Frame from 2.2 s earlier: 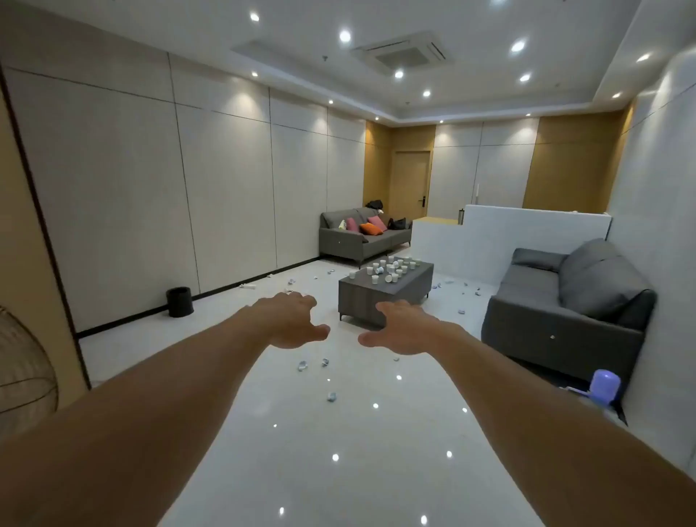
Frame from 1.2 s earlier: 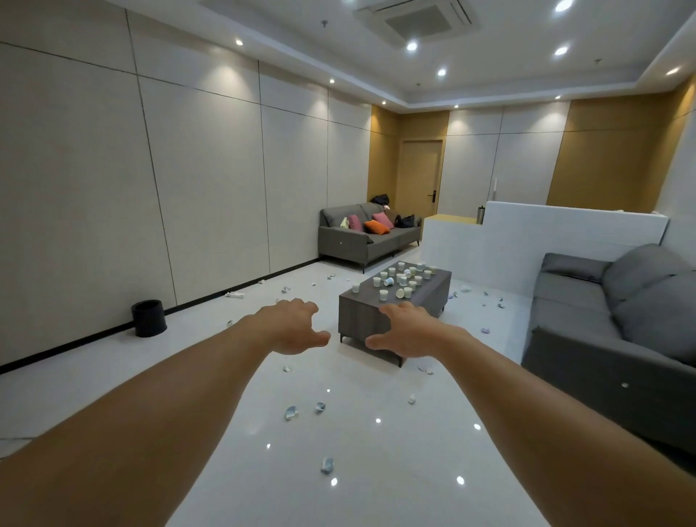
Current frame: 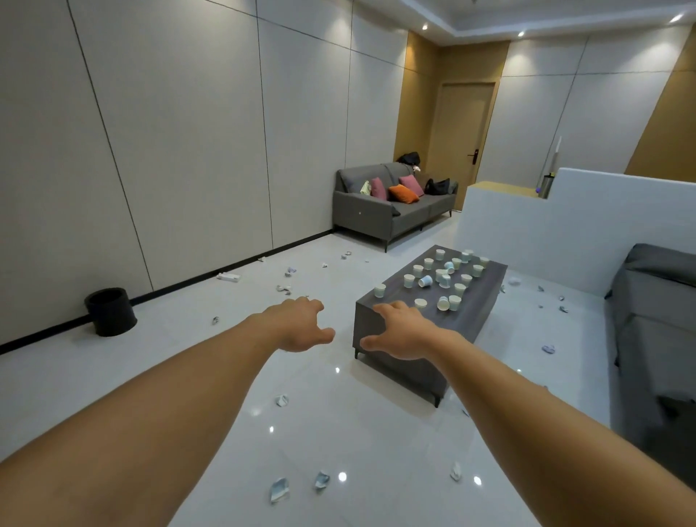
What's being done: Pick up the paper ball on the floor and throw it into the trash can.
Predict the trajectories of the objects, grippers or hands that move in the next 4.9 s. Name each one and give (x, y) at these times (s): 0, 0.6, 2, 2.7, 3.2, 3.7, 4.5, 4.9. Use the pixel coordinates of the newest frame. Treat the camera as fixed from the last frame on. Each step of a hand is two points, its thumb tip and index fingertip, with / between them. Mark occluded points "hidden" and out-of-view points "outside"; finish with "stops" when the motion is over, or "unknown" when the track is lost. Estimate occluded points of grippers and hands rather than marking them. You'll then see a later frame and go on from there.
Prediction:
crumpled blue and white paper cup: outside outside outside outside (300, 488) (277, 480) (135, 350) (92, 304)
crumpled blue and white paper cup: (322, 480) (322, 480) (322, 480) (322, 480) (322, 480) (309, 480) (176, 342) (130, 301)
left hand: (334, 330)/(320, 302) (316, 282)/(308, 272) (311, 483)/(305, 478) (309, 522)/(307, 513) (296, 491)/(296, 488) (276, 479)/(274, 474) (133, 354)/(131, 351) (94, 306)/(90, 305)
right hand: (361, 341)/(375, 302) (328, 290)/(339, 274) outside/(321, 519) outside (313, 474)/(316, 466) (306, 481)/(306, 471) (171, 345)/(170, 335) (125, 304)/(124, 296)

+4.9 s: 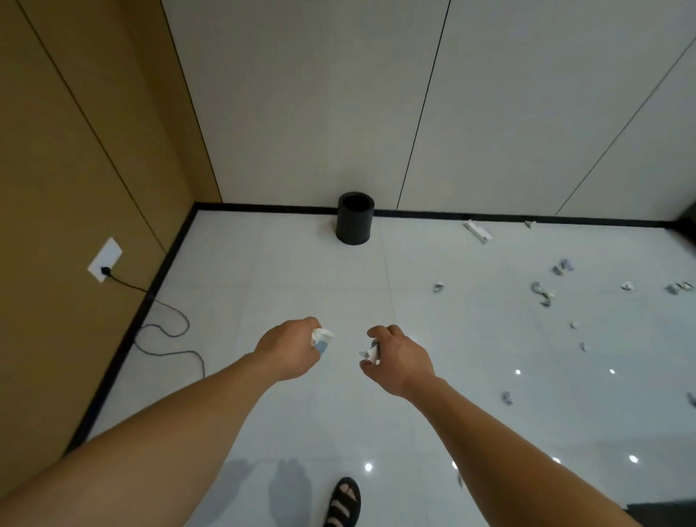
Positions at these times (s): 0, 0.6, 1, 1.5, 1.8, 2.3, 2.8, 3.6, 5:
crumpled blue and white paper cup: (321, 339) (313, 173) (340, 131) (357, 116) (356, 137) (357, 182) hidden hidden hidden
crumpled blue and white paper cup: (371, 352) (349, 194) (365, 156) (373, 136) (367, 157) (362, 193) hidden hidden hidden
left hand: (321, 344)/(318, 335) (316, 190)/(313, 187) (341, 147)/(338, 145) (355, 131)/(354, 131) (354, 150)/(354, 150) (353, 193)/(352, 192) (380, 159)/(382, 158) (413, 160)/(434, 166) (473, 456)/(508, 475)
right hand: (362, 358)/(368, 330) (341, 201)/(348, 187) (358, 160)/(365, 153) (368, 140)/(373, 136) (362, 159)/(367, 157) (358, 198)/(366, 195) (383, 169)/(393, 168) (403, 175)/(424, 188) (415, 514)/outside

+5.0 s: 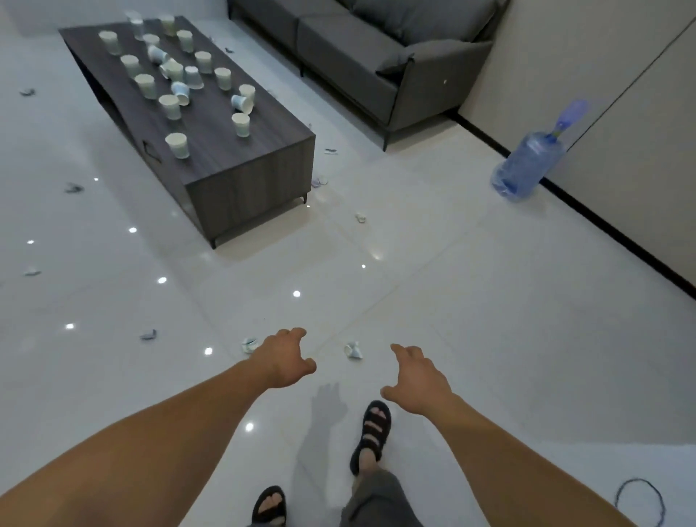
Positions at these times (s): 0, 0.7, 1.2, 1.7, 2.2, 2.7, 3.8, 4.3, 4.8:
flattened blue and white paper cup: (353, 351) (353, 351) (339, 348) (262, 314) (221, 374) (219, 391) outside outside hidden
crushed blue and white paper cup: (249, 347) (249, 347) (249, 347) (249, 347) (249, 347) (243, 353) outside outside hidden
left hand: (313, 362)/(302, 329) (327, 324)/(316, 316) (321, 343)/(311, 340) (269, 309)/(262, 308) (227, 368)/(217, 374) (223, 384)/(213, 393) outside unknown
right hand: (382, 388)/(394, 343) (349, 338)/(347, 318) (340, 354)/(338, 338) (264, 327)/(260, 306) (244, 347)/(232, 329) (248, 357)/(235, 349) outside outside unknown

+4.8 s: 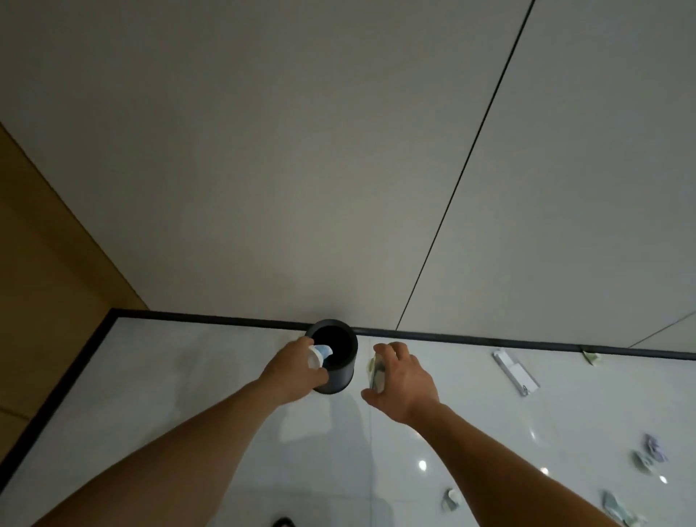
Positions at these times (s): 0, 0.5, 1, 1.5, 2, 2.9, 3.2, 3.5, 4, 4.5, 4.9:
flattened blue and white paper cup: (319, 355) (334, 300) (327, 315) hidden hidden hidden hidden hidden hidden hidden hidden
crushed blue and white paper cup: (376, 373) (361, 303) (339, 324) hidden hidden hidden hidden hidden hidden hidden hidden
left hand: (327, 371)/(314, 343) (341, 307)/(332, 295) (327, 322)/(323, 313) (332, 311)/(334, 307) (398, 375)/(407, 366) outside outside outside outside outside outside
right hand: (360, 392)/(376, 345) (348, 311)/(360, 289) (330, 330)/(349, 317) (340, 326)/(365, 325) (392, 431)/(423, 451) outside outside outside outside outside outside

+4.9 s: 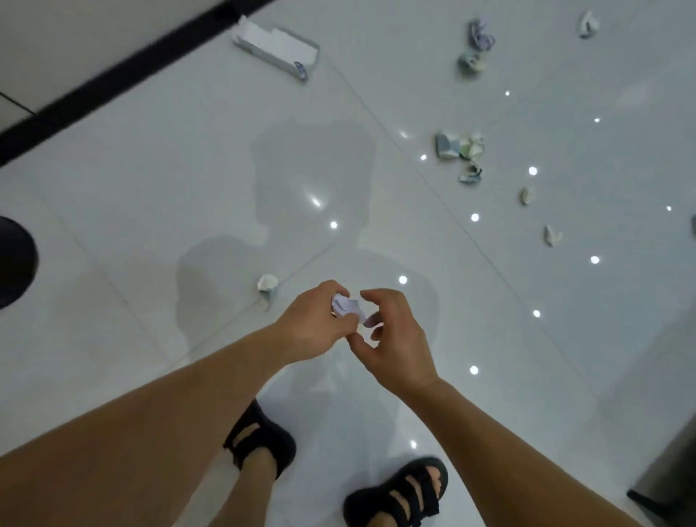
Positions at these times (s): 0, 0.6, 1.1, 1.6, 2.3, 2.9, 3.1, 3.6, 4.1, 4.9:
small lilac paper ball: (347, 308) (193, 300) (152, 309) outside outside outside hidden hidden hidden hidden
crumpled grey-blue and white paper cup: (268, 287) (268, 287) (211, 282) outside outside outside outside hidden hidden hidden
left hand: (360, 310)/(349, 298) (196, 299)/(186, 291) (151, 305)/(140, 300) unknown
right hand: (345, 335)/(359, 299) (268, 300)/(243, 268) (215, 286)/(204, 272) outside unknown

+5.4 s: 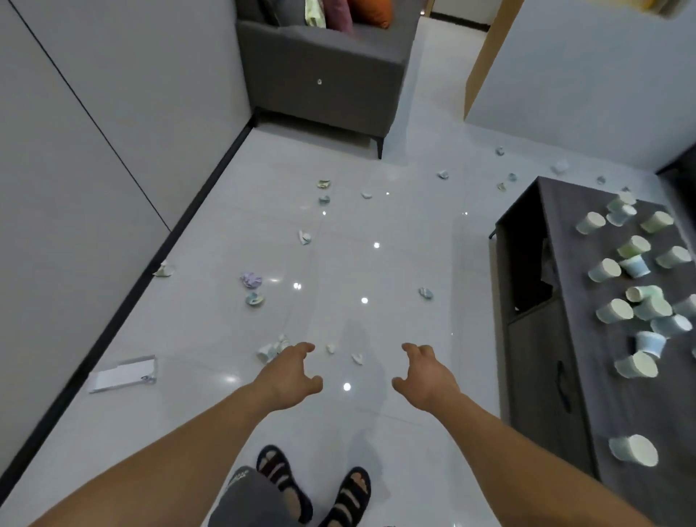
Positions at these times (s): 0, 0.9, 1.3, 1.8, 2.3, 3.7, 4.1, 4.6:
small white paper wad: (357, 359) (357, 359) (353, 357) (316, 352) (309, 360) (183, 445) outside outside
small white paper wad: (332, 348) (332, 348) (332, 348) (333, 347) (318, 359) (192, 442) outside outside
tightly crumpled blue and white paper cup: (292, 360) (292, 360) (292, 360) (292, 360) (292, 360) (209, 391) (44, 526) outside
left hand: (323, 380)/(311, 345) (339, 355)/(329, 348) (339, 364)/(330, 355) (318, 351)/(316, 347) (313, 363)/(305, 349) (187, 439)/(177, 439) outside outside
right hand: (396, 376)/(406, 343) (358, 354)/(354, 341) (352, 358)/(352, 354) (329, 344)/(326, 336) (311, 358)/(312, 350) (206, 395)/(202, 392) outside outside

